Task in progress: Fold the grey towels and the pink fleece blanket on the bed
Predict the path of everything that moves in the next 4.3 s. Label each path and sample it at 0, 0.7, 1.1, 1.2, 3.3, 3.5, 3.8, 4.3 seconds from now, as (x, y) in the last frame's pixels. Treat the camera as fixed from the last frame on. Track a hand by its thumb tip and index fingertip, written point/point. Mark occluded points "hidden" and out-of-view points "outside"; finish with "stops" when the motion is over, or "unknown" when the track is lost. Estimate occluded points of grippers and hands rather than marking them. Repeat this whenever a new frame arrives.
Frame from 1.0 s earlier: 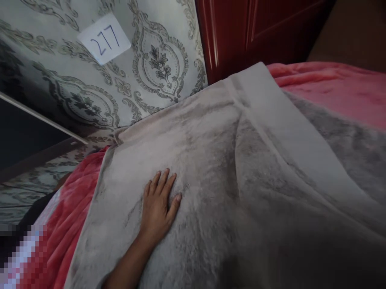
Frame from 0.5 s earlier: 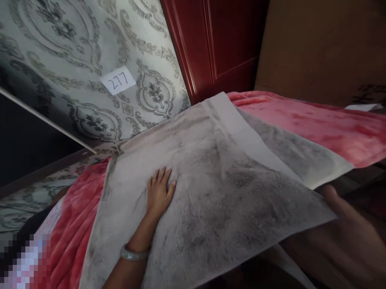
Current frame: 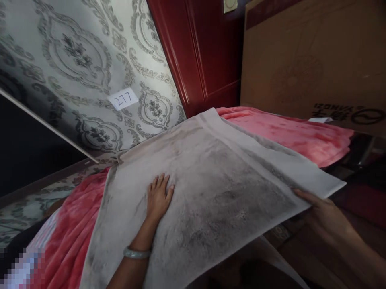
grey plush towel with a pale band: (196, 191) (192, 192) (191, 187) (190, 186) (193, 194) (193, 195) (193, 196) (189, 195)
left hand: (171, 185)/(169, 177) (172, 185)/(169, 175) (170, 184)/(168, 175) (170, 184)/(167, 175) (100, 266)/(104, 265) (96, 265)/(99, 266) (90, 267)/(97, 269) (104, 234)/(99, 227)
right hand: (294, 186)/(295, 180) (320, 175)/(318, 171) (330, 161)/(337, 164) (338, 158)/(345, 162) (237, 172)/(228, 160) (237, 171)/(229, 160) (237, 169)/(229, 160) (221, 175)/(214, 170)

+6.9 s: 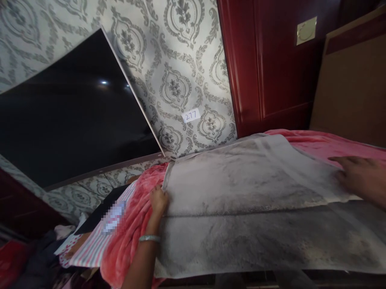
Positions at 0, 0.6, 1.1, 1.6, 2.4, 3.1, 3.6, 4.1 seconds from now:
grey plush towel with a pale band: (244, 178) (245, 179) (244, 179) (238, 177) (240, 173) (232, 179) (234, 174) (237, 166)
left hand: (166, 192)/(167, 187) (230, 175)/(224, 173) (225, 178)/(224, 176) (195, 211)/(195, 200) (182, 187)/(184, 189) (176, 196)/(176, 200) (175, 194)/(175, 197) (172, 184)/(175, 180)
right hand: (332, 168)/(326, 162) (262, 227)/(263, 224) (266, 218)/(265, 221) (304, 198)/(295, 187) (315, 191)/(307, 183) (315, 179)/(315, 182) (315, 171)/(317, 172) (316, 164)/(312, 163)

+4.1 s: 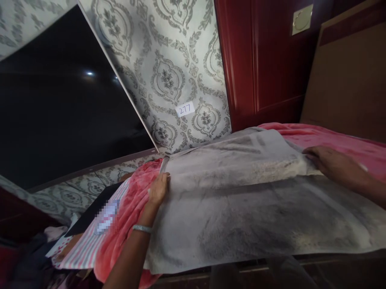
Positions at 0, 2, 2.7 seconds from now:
grey plush towel with a pale band: (232, 161) (231, 147) (226, 171)
left hand: (167, 180)/(170, 177) (150, 129)/(153, 130) (159, 203)/(158, 198)

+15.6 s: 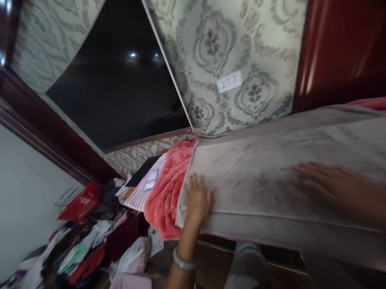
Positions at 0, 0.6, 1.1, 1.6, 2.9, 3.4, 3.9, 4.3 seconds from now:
grey plush towel with a pale band: (280, 175) (291, 174) (271, 172) (273, 164) (288, 173) stops
left hand: (209, 188)/(203, 176) (245, 168)/(240, 165) (256, 155)/(248, 147) (208, 148)/(204, 145) (208, 176)/(206, 166) (201, 183)/(198, 172) stops
right hand: (301, 183)/(291, 170) (273, 167)/(265, 158) unknown

